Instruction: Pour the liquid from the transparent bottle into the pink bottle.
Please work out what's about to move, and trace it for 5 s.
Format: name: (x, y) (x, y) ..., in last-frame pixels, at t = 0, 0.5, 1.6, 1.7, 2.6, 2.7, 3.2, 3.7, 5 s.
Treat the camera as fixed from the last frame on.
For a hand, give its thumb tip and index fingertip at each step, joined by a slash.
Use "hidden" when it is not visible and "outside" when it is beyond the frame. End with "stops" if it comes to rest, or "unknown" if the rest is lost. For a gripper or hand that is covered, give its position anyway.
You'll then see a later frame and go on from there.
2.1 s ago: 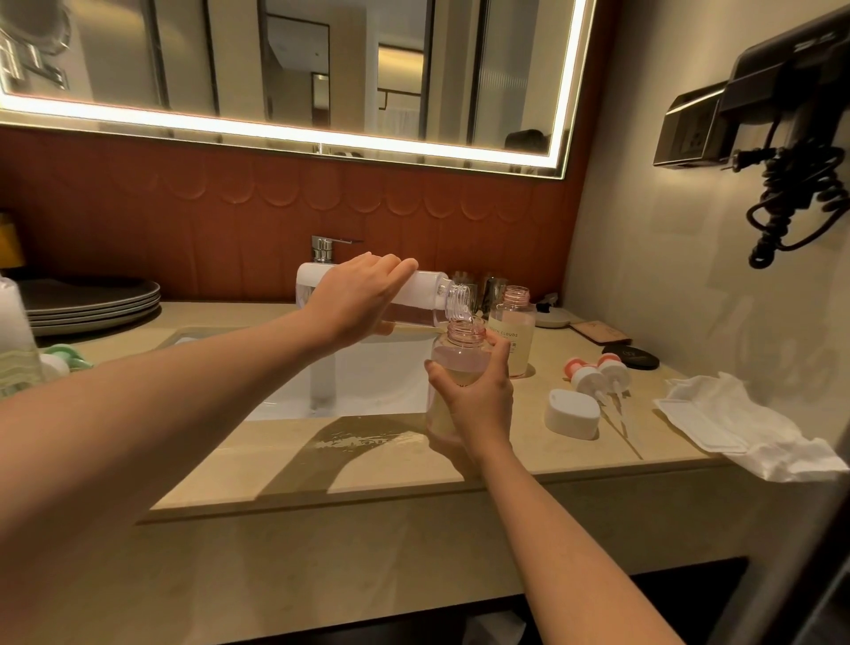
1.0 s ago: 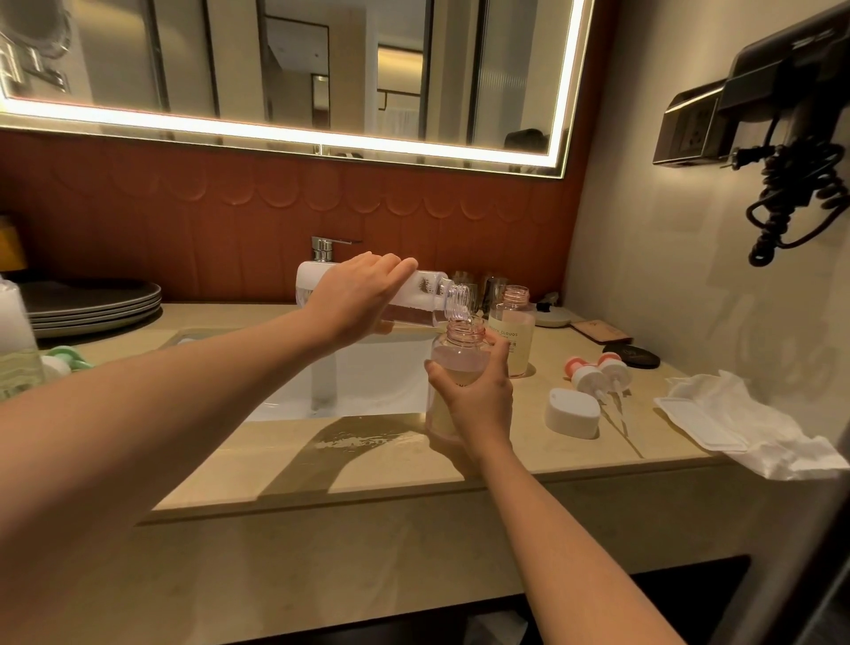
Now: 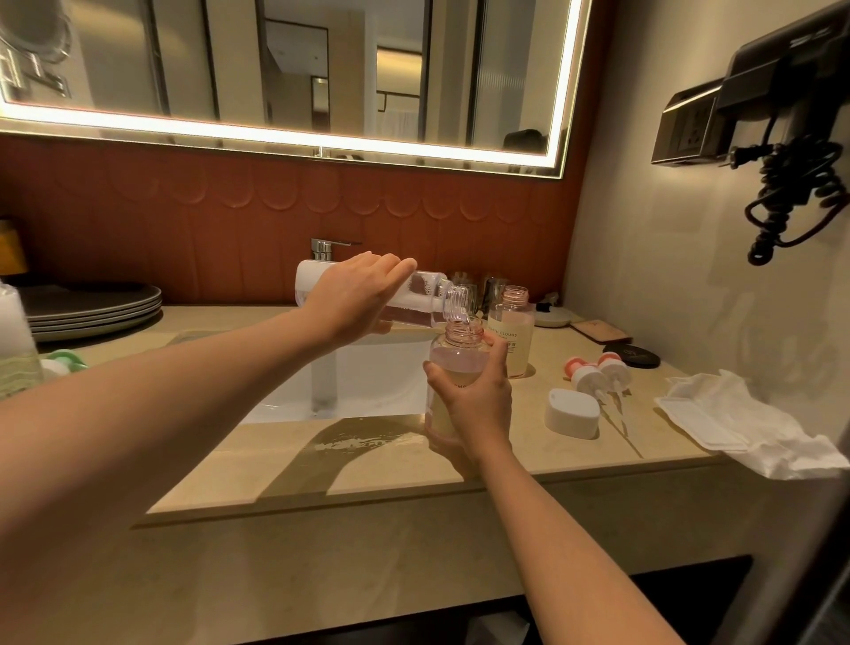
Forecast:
transparent bottle with pinkish liquid: (380, 293) (380, 293) (380, 291) (380, 291) (381, 291) (381, 291) (381, 293) (404, 319) (405, 338)
pink bottle: (458, 383) (459, 384) (458, 384) (458, 384) (459, 384) (459, 384) (460, 383) (535, 378) (568, 362)
left hand: (386, 321)/(406, 266) (385, 320)/(405, 267) (385, 319)/(406, 266) (384, 318)/(407, 265) (382, 313)/(406, 265) (384, 312)/(408, 265) (385, 318)/(408, 265) (432, 334)/(408, 293) (428, 336)/(400, 310)
right hand: (427, 361)/(479, 329) (426, 360)/(479, 330) (425, 361)/(478, 330) (426, 361)/(479, 330) (426, 361)/(479, 330) (427, 362)/(478, 330) (427, 360)/(480, 329) (505, 358)/(556, 329) (480, 325)/(531, 307)

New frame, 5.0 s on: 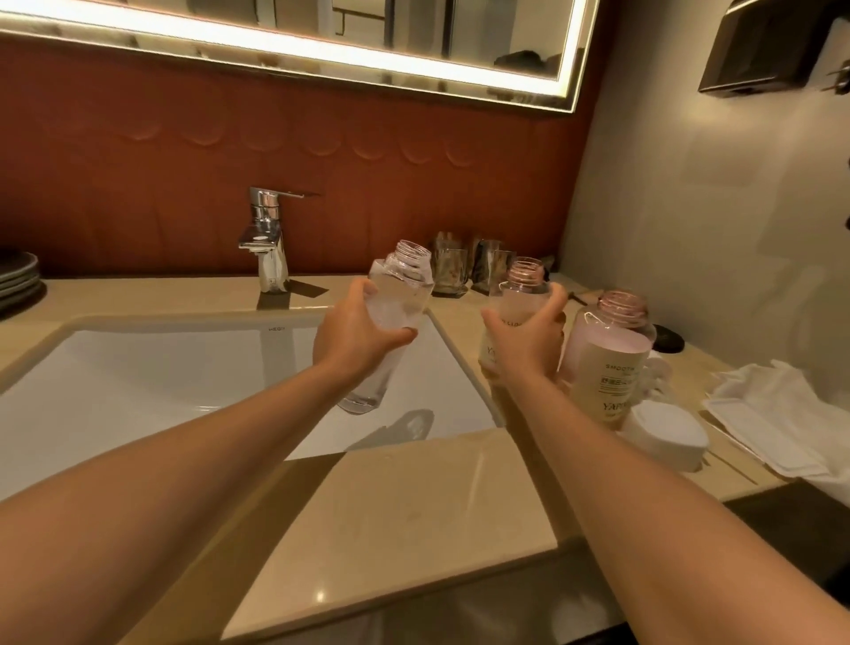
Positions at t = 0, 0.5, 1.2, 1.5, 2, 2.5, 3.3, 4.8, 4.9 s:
transparent bottle with pinkish liquid: (385, 327) (339, 338) (381, 338) (384, 326) (382, 304) (380, 285) (382, 277) stops
pink bottle: (515, 319) (517, 377) (518, 414) stops
left hand: (417, 325)/(376, 289) (386, 344)/(334, 290) (429, 366)/(406, 286) (424, 359)/(412, 270) (409, 344)/(421, 254) (408, 330)/(429, 242) (405, 315)/(430, 239) stops
right hand: (484, 307)/(549, 283) (474, 352)/(549, 304) (467, 406)/(531, 382) stops

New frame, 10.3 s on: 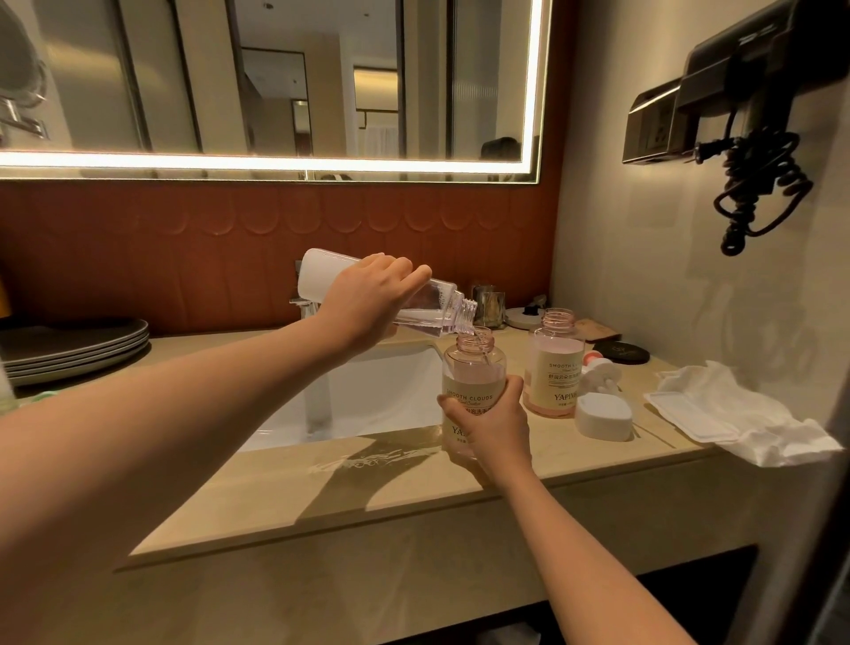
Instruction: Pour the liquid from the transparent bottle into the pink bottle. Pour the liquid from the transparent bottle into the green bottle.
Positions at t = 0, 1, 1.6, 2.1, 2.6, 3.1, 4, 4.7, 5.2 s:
transparent bottle with pinkish liquid: (385, 293) (388, 285) (394, 273) (398, 263) (403, 259) (390, 308) (510, 343) stops
pink bottle: (473, 396) (473, 396) (473, 397) (472, 396) (473, 395) (481, 394) (590, 375) (585, 370) (585, 370)
left hand: (395, 311)/(420, 267) (394, 303)/(426, 264) (396, 294)/(429, 262) (403, 294)/(435, 261) (404, 298)/(440, 263) (408, 325)/(422, 278) (541, 329)/(500, 312) (514, 317)/(452, 293) (276, 284)/(257, 283)
right hand: (438, 398)/(488, 378) (438, 398)/(487, 379) (438, 396)/(487, 379) (436, 398)/(487, 380) (435, 398)/(487, 380) (449, 396)/(491, 372) (561, 377)/(600, 359) (590, 349)/(609, 355) (346, 326)/(363, 332)

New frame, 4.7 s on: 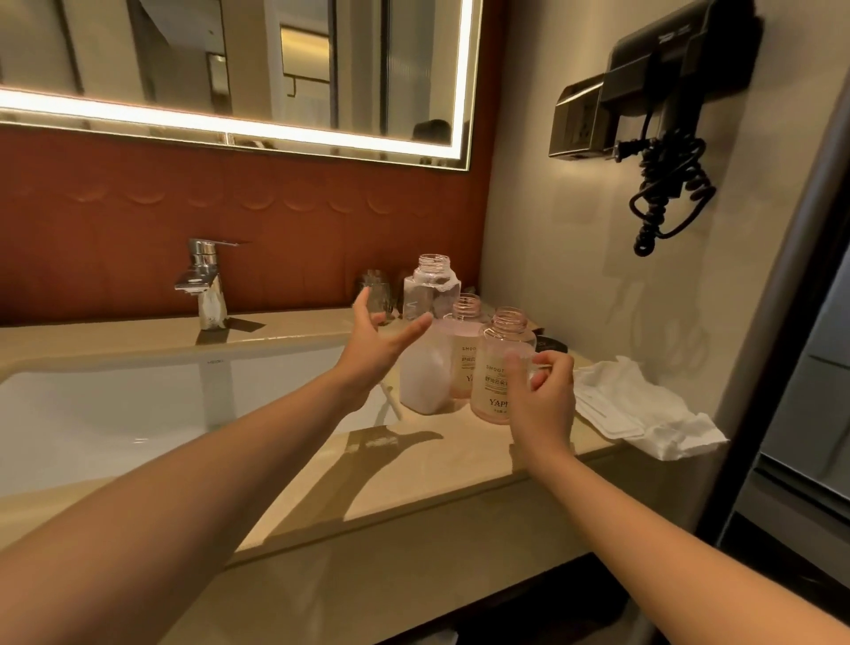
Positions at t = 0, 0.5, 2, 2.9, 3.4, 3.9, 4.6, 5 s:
left hand: (432, 313)/(369, 284) (118, 268)/(102, 264) outside outside outside outside outside outside
right hand: (509, 349)/(528, 354) (223, 323)/(251, 330) outside outside outside outside outside outside

